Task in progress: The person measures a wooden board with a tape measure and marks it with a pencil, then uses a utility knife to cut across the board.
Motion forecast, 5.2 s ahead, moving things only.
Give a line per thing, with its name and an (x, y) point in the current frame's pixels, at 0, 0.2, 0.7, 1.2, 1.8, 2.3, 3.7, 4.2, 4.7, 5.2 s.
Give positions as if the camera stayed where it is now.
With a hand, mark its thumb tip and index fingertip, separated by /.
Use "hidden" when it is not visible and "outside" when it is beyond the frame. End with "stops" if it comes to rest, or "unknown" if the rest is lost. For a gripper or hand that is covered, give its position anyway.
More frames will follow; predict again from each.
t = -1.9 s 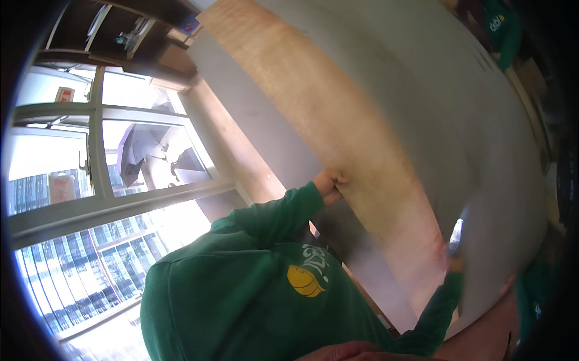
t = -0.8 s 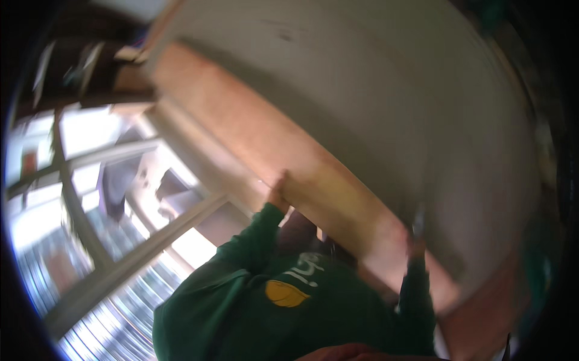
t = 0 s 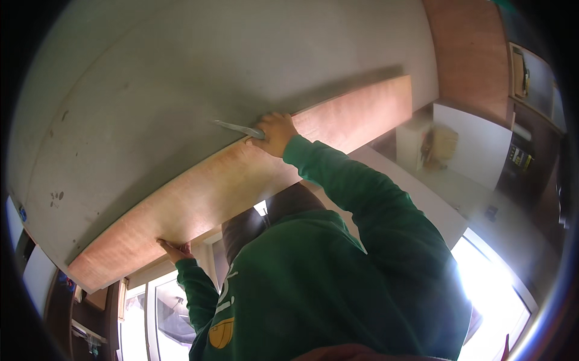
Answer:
long wooden board: (240, 176) (242, 175) (274, 150) (305, 134) (310, 129) (303, 135) (189, 186) (150, 228) (122, 250) (116, 257)
metal knife: (242, 130) (242, 132) (361, 145) (356, 153) (358, 157) (358, 157) (379, 140) (173, 172) (99, 239) (100, 243)
left hand: (155, 242)/(164, 234) (155, 240)/(168, 236) (252, 146)/(249, 135) (314, 108)/(318, 92) (314, 108)/(317, 93) unknown
right hand: (251, 143)/(255, 131) (251, 142)/(254, 129) (344, 145)/(346, 145) (346, 145)/(346, 146) (346, 149)/(344, 148) (345, 151)/(343, 148) (363, 138)/(361, 137) (174, 184)/(172, 175) (105, 240)/(96, 229) (106, 246)/(99, 237)

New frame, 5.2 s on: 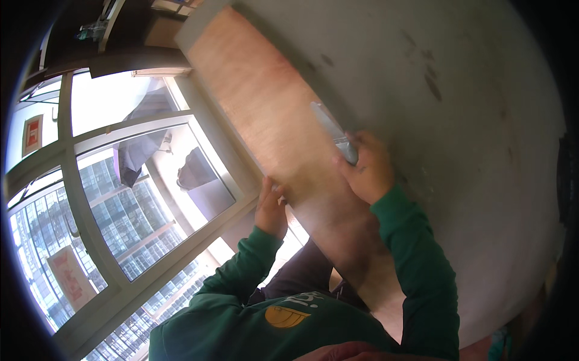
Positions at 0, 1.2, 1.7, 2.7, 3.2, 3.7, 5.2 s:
long wooden board: (299, 153) (293, 153) (293, 154) (295, 157) (295, 157) (296, 158) (322, 185)
metal knife: (337, 135) (334, 138) (334, 138) (336, 136) (336, 136) (336, 135) (378, 211)
left hand: (283, 195)/(279, 174) (275, 196)/(270, 178) (276, 196)/(271, 178) (277, 195)/(274, 176) (277, 196)/(273, 177) (276, 196)/(272, 178) (278, 185)/(257, 170)
right hand: (339, 158)/(349, 134) (337, 160)/(345, 137) (337, 161)/(346, 138) (341, 159)/(349, 136) (339, 159)/(347, 141) (338, 160)/(348, 140) (374, 230)/(381, 211)

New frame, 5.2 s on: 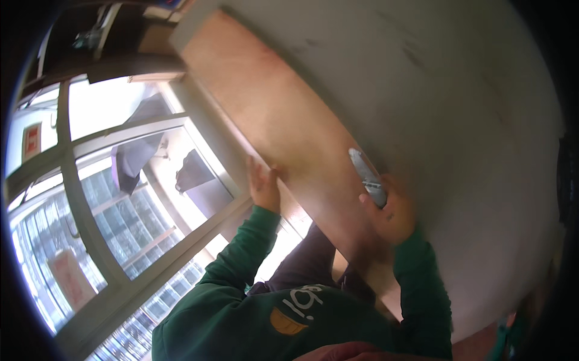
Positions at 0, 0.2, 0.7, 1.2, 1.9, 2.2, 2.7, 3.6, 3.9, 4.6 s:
long wooden board: (312, 162) (337, 214) (410, 266) (400, 282) (403, 281) (403, 280) (399, 276) (401, 281) (396, 276) (400, 282)
metal knife: (368, 179) (381, 213) (437, 267) (400, 334) stops
left hand: (272, 169)/(251, 158) (279, 175)/(275, 159) (423, 254)/(433, 247) (436, 287)/(444, 280) (429, 293)/(443, 284) (430, 292)/(442, 283) unknown
right hand: (367, 198)/(372, 179) (377, 234)/(380, 231) (424, 281)/(425, 273) (405, 326)/(401, 326) (406, 322)/(402, 317) stops

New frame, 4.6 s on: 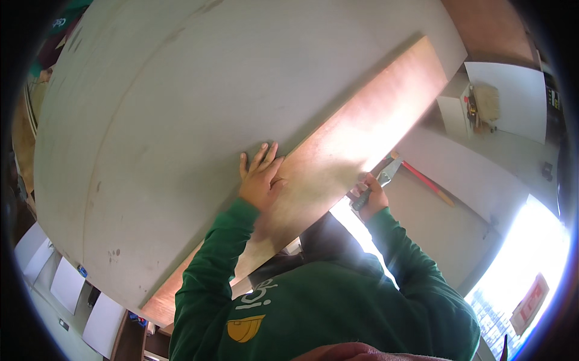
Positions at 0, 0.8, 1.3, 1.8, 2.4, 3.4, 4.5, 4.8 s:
long wooden board: (308, 183) (224, 237) (232, 240) (299, 187) stops
metal knife: (383, 179) (388, 173) (401, 159) (375, 158) (389, 182) (405, 174) (410, 165) (413, 166)
left hand: (282, 181)/(279, 159) (293, 173)/(298, 155) (291, 172)/(294, 153) (293, 172)/(286, 155) (279, 178)/(276, 159) unknown
right hand: (367, 177)/(363, 179) (377, 165)/(370, 168) (386, 158)/(380, 159) (360, 164)/(360, 170) (400, 164)/(383, 172) (406, 159)/(398, 158) (414, 153)/(405, 152) (415, 154)/(405, 153)

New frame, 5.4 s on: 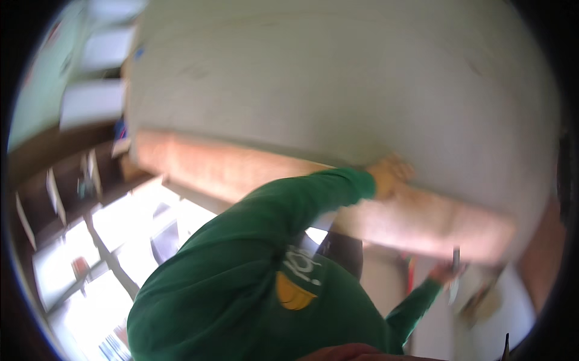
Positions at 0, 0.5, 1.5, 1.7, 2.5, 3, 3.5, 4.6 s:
metal knife: (455, 273) (362, 136) (176, 113) (176, 109) (194, 113) (269, 162) (250, 146) (153, 130)
left hand: (390, 195)/(405, 182) (212, 172)/(195, 167) (187, 179)/(182, 185) (187, 178)/(182, 185) (186, 177)/(178, 186) (211, 151)/(192, 148) (204, 146)/(191, 148) (209, 145)/(196, 147)
right hand: (461, 262)/(452, 260) (363, 131)/(358, 128) (170, 116)/(177, 121) (171, 114)/(177, 119) (189, 107)/(194, 111) (264, 163)/(269, 164) (250, 159)/(257, 157) (154, 131)/(161, 130)

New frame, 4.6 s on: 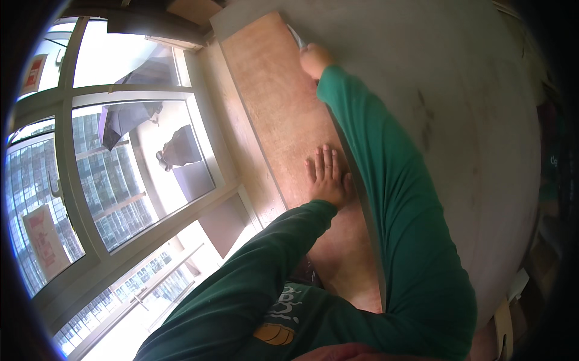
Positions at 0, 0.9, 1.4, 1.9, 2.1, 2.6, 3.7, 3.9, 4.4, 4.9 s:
metal knife: (299, 41) (319, 87) (378, 265) (321, 72) (300, 40) (295, 39) (298, 39) (296, 38) (295, 37) (346, 109)
right hand: (302, 47)/(304, 53) (323, 99)/(327, 101) (376, 274)/(380, 268) (326, 86)/(326, 82) (305, 48)/(305, 48) (299, 45)/(300, 43) (302, 46)/(302, 51) (300, 45)/(301, 49) (298, 51)/(299, 50) (348, 115)/(350, 108)

